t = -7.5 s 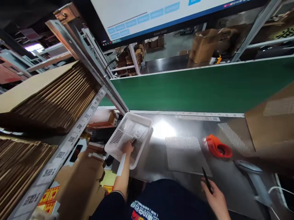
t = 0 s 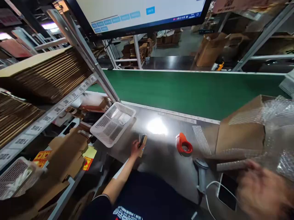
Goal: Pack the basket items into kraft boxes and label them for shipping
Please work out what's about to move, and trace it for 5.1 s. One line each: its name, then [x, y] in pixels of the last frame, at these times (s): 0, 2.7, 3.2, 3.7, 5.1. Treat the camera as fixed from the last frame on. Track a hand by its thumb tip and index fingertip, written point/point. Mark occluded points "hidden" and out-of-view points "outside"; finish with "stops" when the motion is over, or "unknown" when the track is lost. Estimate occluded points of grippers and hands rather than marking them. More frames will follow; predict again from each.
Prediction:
small dark product box: [142, 142] [147, 128] [146, 129] [149, 128] [150, 129]
bubble wrap sheet: [143, 147] [147, 145] [148, 143] stops
left hand: [144, 144]/[142, 146] [142, 157]/[138, 156] unknown

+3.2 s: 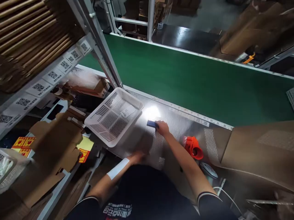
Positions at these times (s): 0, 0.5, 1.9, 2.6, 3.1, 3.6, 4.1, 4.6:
small dark product box: [153, 125] [156, 125] [157, 126] [157, 125] [156, 127] [153, 129] stops
right hand: [158, 127]/[155, 123] [163, 120]/[162, 116] [162, 131]/[160, 126] [161, 129]/[159, 125] [161, 131]/[158, 125] [158, 132]/[156, 131] [157, 137]/[154, 135] [157, 135]/[155, 133]

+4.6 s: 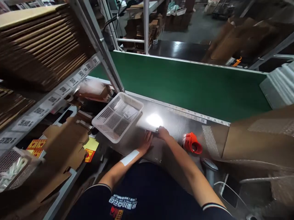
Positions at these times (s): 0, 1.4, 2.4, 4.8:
small dark product box: [153, 130] [149, 148] [148, 149] [168, 151]
bubble wrap sheet: [153, 142] [149, 160] [149, 157] [168, 151]
orange tape dispenser: [192, 144] [192, 144] [192, 144] [187, 163]
left hand: [151, 145]/[153, 137] [142, 170]/[146, 170] [143, 163]/[145, 162] [174, 147]/[174, 146]
right hand: [158, 134]/[156, 132] [152, 154]/[150, 147] [153, 152]/[150, 150] [194, 173]/[201, 180]

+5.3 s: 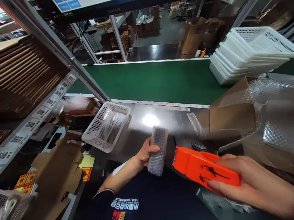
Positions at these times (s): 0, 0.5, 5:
small dark product box: [158, 150] [163, 131] [134, 143]
bubble wrap sheet: [158, 150] [163, 131] [134, 143]
orange tape dispenser: [204, 168] [178, 138] [179, 130]
left hand: [161, 148]/[162, 143] [171, 138]/[163, 130] [147, 150]/[148, 145]
right hand: [209, 179]/[227, 185] [177, 142]/[182, 145] [186, 133]/[185, 131]

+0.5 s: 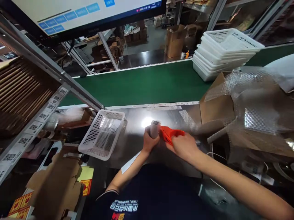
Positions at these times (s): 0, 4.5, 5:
small dark product box: [154, 130] [131, 146] [131, 146]
bubble wrap sheet: [154, 130] [131, 146] [131, 146]
orange tape dispenser: [171, 135] [170, 127] [170, 127]
kraft shipping box: hidden [153, 149] [149, 143]
left hand: [163, 136]/[155, 129] [142, 151]/[143, 146] unknown
right hand: [170, 139]/[175, 142] [176, 129]/[177, 127] [160, 144]/[158, 134]

